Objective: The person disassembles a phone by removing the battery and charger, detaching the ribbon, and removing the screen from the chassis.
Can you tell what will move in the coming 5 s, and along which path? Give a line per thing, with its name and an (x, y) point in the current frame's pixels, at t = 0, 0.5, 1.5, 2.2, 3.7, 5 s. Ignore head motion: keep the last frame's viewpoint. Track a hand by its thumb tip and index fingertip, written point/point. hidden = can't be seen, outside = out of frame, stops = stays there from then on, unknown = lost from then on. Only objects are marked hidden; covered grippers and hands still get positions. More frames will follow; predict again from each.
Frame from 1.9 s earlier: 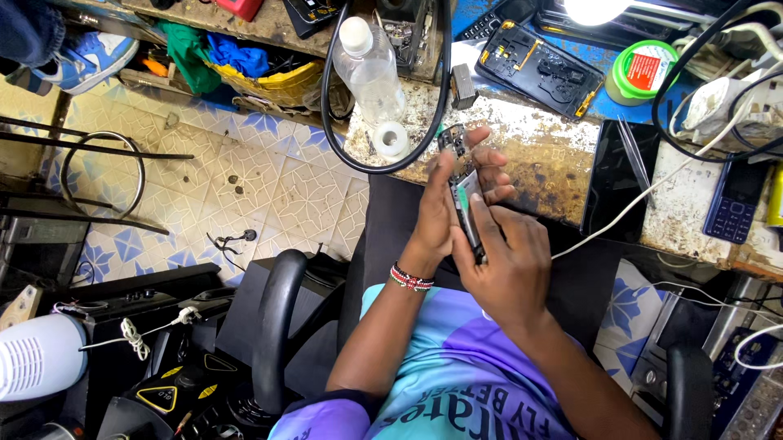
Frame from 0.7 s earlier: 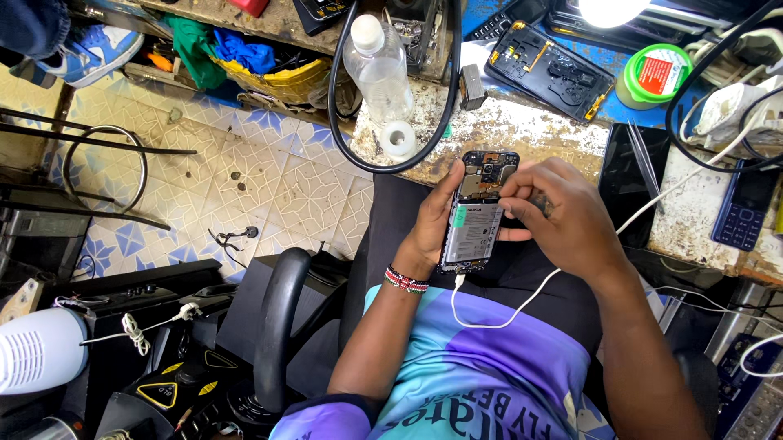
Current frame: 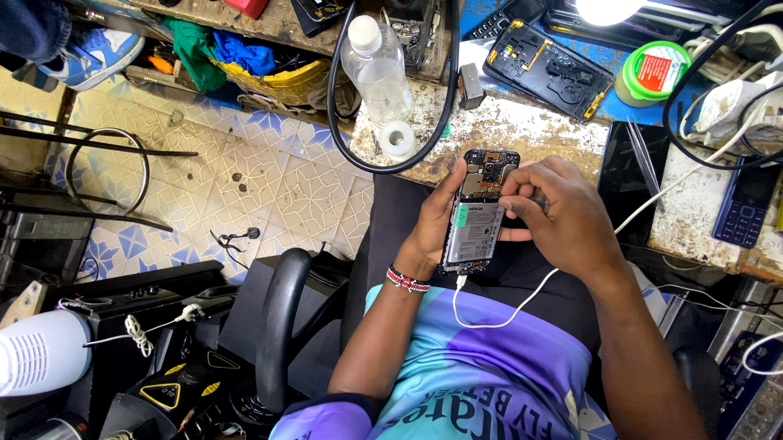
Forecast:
opened smartphone: (480, 211) (481, 212) (484, 212) (482, 214) (464, 196) (461, 185)
silver phone battery: (473, 232) (475, 233) (477, 232) (480, 236) (467, 214) (466, 195)
left hand: (463, 162)/(519, 175) (470, 165)/(518, 169) (479, 165)/(496, 153) (488, 188)/(498, 201) (453, 149)/(494, 157) (427, 137)/(473, 138)
right hand: (501, 199)/(503, 189) (506, 199)/(503, 189) (506, 198)/(507, 190) (506, 198)/(507, 194) (495, 226)/(500, 201) (465, 232)/(467, 201)

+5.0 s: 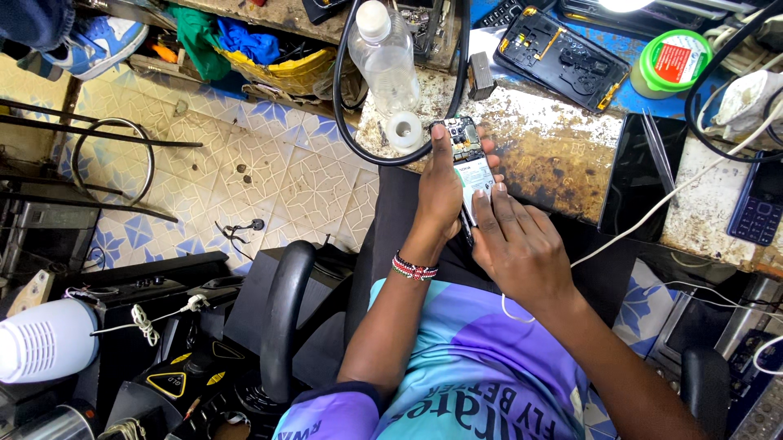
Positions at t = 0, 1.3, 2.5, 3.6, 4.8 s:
opened smartphone: (471, 178) (469, 174) (466, 161) (476, 154) (491, 162)
silver phone battery: (476, 188) (485, 176) (484, 171) (497, 176) (508, 212)
left hand: (436, 129)/(483, 130) (431, 123)/(481, 127) (432, 125)/(472, 102) (487, 148)/(500, 118) (493, 151)/(510, 114)
right hand: (474, 227)/(477, 194) (500, 205)/(494, 178) (498, 209)/(506, 191) (507, 200)/(517, 151) (509, 221)/(510, 187)

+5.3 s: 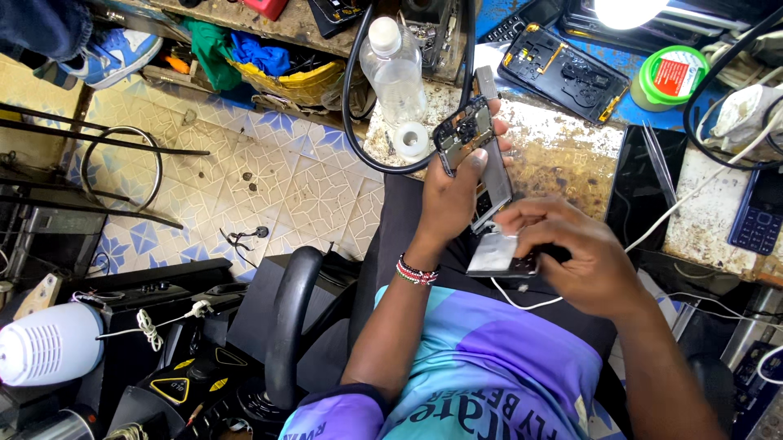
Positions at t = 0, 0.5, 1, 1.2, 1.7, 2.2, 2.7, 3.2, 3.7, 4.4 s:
opened smartphone: (481, 165) (473, 210) (492, 214) (496, 215) (498, 217) (496, 215) (471, 205) (473, 206) (496, 225) (496, 236)
silver phone battery: (502, 255) (545, 183) (547, 186) (546, 187) (548, 190) (549, 187) (555, 183) (568, 185) stops
left hand: (482, 152)/(494, 112) (486, 188)/(502, 175) (508, 190)/(522, 175) (513, 192)/(526, 176) (512, 193)/(524, 176) (508, 190)/(522, 173) (472, 180)/(497, 157) (437, 158)/(503, 151) (469, 167)/(535, 174) (505, 201)/(529, 213)
right hand: (523, 251)/(510, 253) (555, 196)/(553, 185) (550, 202)/(565, 164) (557, 191)/(564, 179) (562, 181)/(571, 178) (578, 169)/(587, 165) (533, 210)/(550, 185) (498, 248)/(485, 241) (504, 213)/(505, 205) (510, 218)/(510, 213)

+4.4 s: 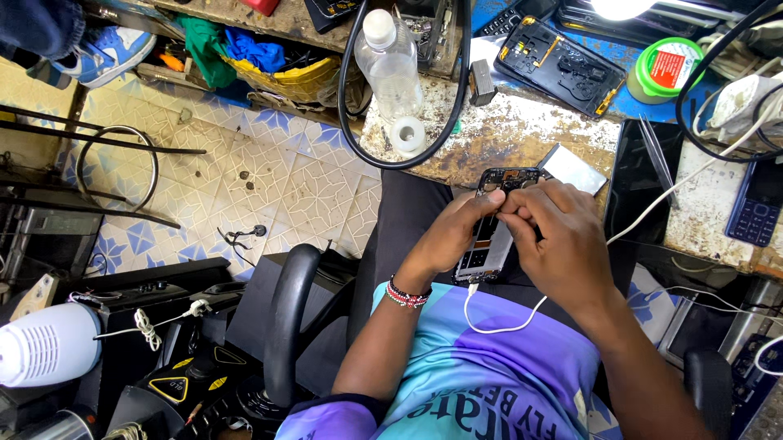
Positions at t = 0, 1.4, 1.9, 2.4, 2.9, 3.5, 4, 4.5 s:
opened smartphone: (493, 229) (454, 189) (451, 185) (455, 195) (470, 203) (496, 227) stops
white charging cable: (619, 236) (600, 255) (593, 262) (587, 260) (609, 246) stops
left hand: (502, 193)/(525, 206) (425, 152)/(473, 123) (410, 159)/(449, 119) (423, 155)/(471, 126) (444, 161)/(506, 162) (486, 191)/(492, 167) (494, 187)/(501, 171) (499, 192)/(511, 159)
right hand: (507, 211)/(507, 206) (492, 254)/(507, 247) (493, 242)/(503, 236) (471, 270)/(489, 262) (509, 255)/(511, 224) (508, 209)/(510, 200) (511, 210)/(513, 203) (508, 212)/(508, 208)

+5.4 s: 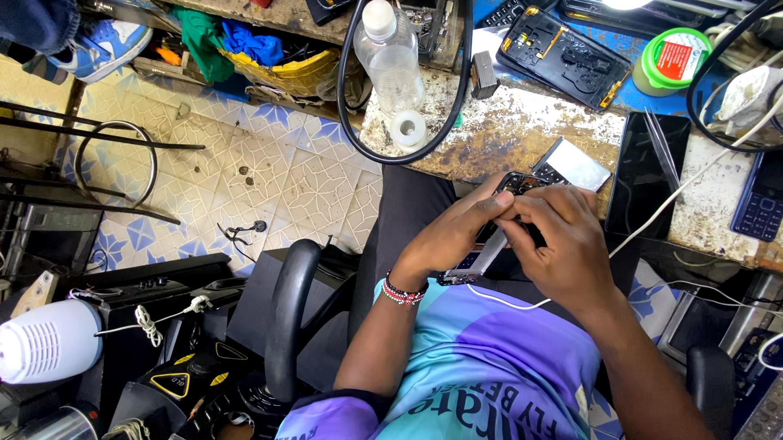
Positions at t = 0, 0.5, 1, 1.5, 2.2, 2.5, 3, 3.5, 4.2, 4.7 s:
opened smartphone: (492, 230) (493, 225) (496, 225) (497, 224) (496, 220) (495, 218) (490, 212) (480, 205) (472, 195) (474, 197)
left hand: (494, 194)/(514, 168) (475, 208)/(492, 183) (471, 215)/(483, 186) (484, 210)/(499, 181) (487, 201)/(502, 176) (492, 196)/(511, 169) (487, 181)/(508, 157) (477, 160)/(517, 173) (461, 154)/(498, 155) (464, 152)/(500, 152)
right hand: (502, 216)/(506, 209) (511, 215)/(516, 197) (507, 221)/(508, 227) (504, 218)/(503, 215) (500, 216)/(507, 191) (502, 209)/(500, 203) (495, 223)/(493, 221) (492, 241)/(492, 228) (491, 247)/(497, 247) (497, 247)/(501, 247)

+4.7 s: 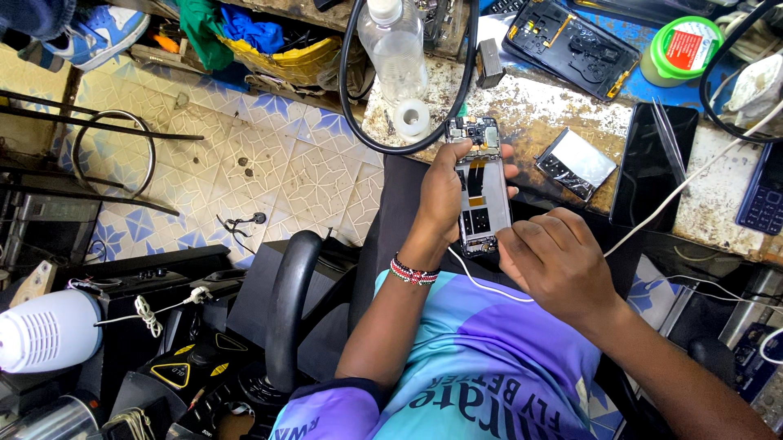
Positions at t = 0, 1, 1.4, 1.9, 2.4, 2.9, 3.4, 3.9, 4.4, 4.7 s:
opened smartphone: (480, 187) (481, 184) (481, 185) (482, 185) (476, 180) (480, 185) (487, 186) (486, 185) (513, 175) (511, 177)
left hand: (470, 141)/(506, 142) (469, 139)/(520, 141) (466, 138)/(519, 140) (468, 141)/(521, 140) (455, 137)/(515, 131) (458, 152)/(522, 142) (467, 148)/(532, 154) (482, 152)/(482, 128) (463, 140)/(475, 119) (464, 141)/(482, 121)
right hand: (503, 237)/(507, 238) (499, 252)/(497, 247) (495, 253)/(498, 246) (500, 251)/(496, 256) (503, 273)/(528, 254) (503, 261)/(495, 253) (509, 252)/(495, 256) (462, 246)/(490, 200) (528, 210)/(528, 176) (522, 211)/(521, 179)

